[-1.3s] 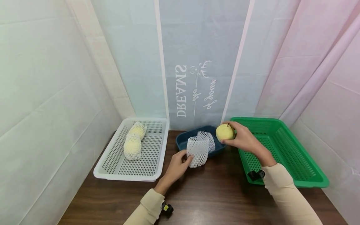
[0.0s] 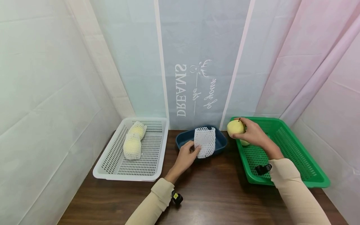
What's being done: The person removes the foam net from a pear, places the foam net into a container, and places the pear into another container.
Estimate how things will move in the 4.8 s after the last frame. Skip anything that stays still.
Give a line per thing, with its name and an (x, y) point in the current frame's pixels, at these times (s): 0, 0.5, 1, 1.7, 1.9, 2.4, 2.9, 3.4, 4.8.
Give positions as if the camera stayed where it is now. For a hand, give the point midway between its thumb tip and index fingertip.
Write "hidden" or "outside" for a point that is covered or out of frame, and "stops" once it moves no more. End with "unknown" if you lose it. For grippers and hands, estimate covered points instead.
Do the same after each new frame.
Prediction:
yellow pear: (235, 128) (239, 127) (243, 127) (250, 126) (252, 126) (257, 127) (261, 130) (261, 132) (260, 139)
left hand: (204, 148) (205, 145) (205, 143) (205, 143) (205, 142) (203, 141) (201, 138) (208, 142) (215, 147)
right hand: (236, 128) (240, 127) (245, 126) (252, 125) (255, 125) (260, 126) (266, 129) (266, 130) (265, 138)

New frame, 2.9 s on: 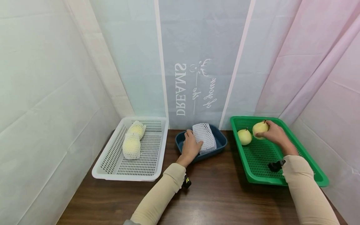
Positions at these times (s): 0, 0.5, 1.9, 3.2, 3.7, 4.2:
yellow pear: (260, 130) (261, 132) (259, 138) (260, 140) stops
left hand: (201, 137) (208, 141) (215, 146) (216, 147) (215, 145) (214, 144)
right hand: (265, 128) (266, 130) (264, 138) (265, 137) (266, 132) (262, 129)

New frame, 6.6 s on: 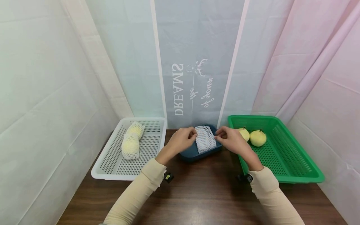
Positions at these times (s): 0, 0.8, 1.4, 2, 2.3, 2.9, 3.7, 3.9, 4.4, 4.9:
left hand: (200, 136) (192, 134) (185, 132) (178, 129) (175, 128) (168, 127) (161, 126) (159, 126) (152, 124) (147, 124)
right hand: (218, 137) (203, 141) (190, 143) (181, 144) (176, 144) (168, 144) (165, 145) stops

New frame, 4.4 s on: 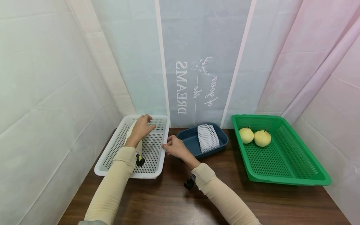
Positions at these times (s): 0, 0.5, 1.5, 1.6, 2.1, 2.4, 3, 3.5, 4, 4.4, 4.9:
pear wrapped in foam net: (133, 128) (136, 127) (141, 127) (141, 127) (141, 128) (141, 127) (142, 129) (143, 129) (144, 129) (145, 127) (148, 123)
left hand: (155, 122) (150, 122) (143, 122) (142, 122) (139, 128) (139, 128) (140, 130) (140, 131) (142, 130) (143, 128) (147, 124)

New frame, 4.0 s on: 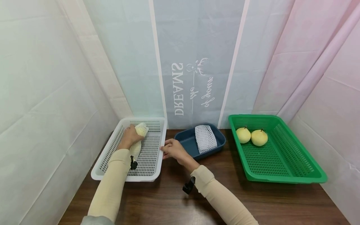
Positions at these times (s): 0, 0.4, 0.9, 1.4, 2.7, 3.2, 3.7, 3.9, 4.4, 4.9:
pear wrapped in foam net: (141, 131) (142, 129) (144, 125) (147, 123) (152, 120) (154, 121) (156, 121) (157, 121) (160, 122) (163, 123)
left hand: (139, 132) (140, 130) (145, 126) (147, 124) (154, 120) (155, 122) (158, 122) (159, 122) (162, 122) (164, 123)

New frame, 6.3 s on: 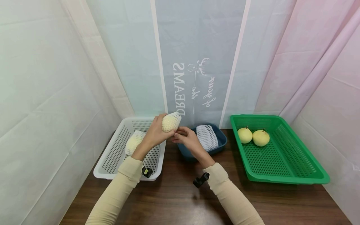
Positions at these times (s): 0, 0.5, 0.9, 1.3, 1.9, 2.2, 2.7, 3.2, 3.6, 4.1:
pear wrapped in foam net: (170, 122) (172, 122) (172, 123) (173, 123) (176, 124) (178, 125) (180, 128) (182, 130) (185, 133) (189, 137)
left hand: (173, 122) (175, 122) (176, 122) (177, 123) (181, 124) (182, 125) (184, 128) (187, 131) (190, 133) (193, 138)
right hand: (176, 131) (179, 130) (180, 130) (182, 129) (186, 129) (188, 129) (190, 131) (194, 134) (197, 137) (200, 139)

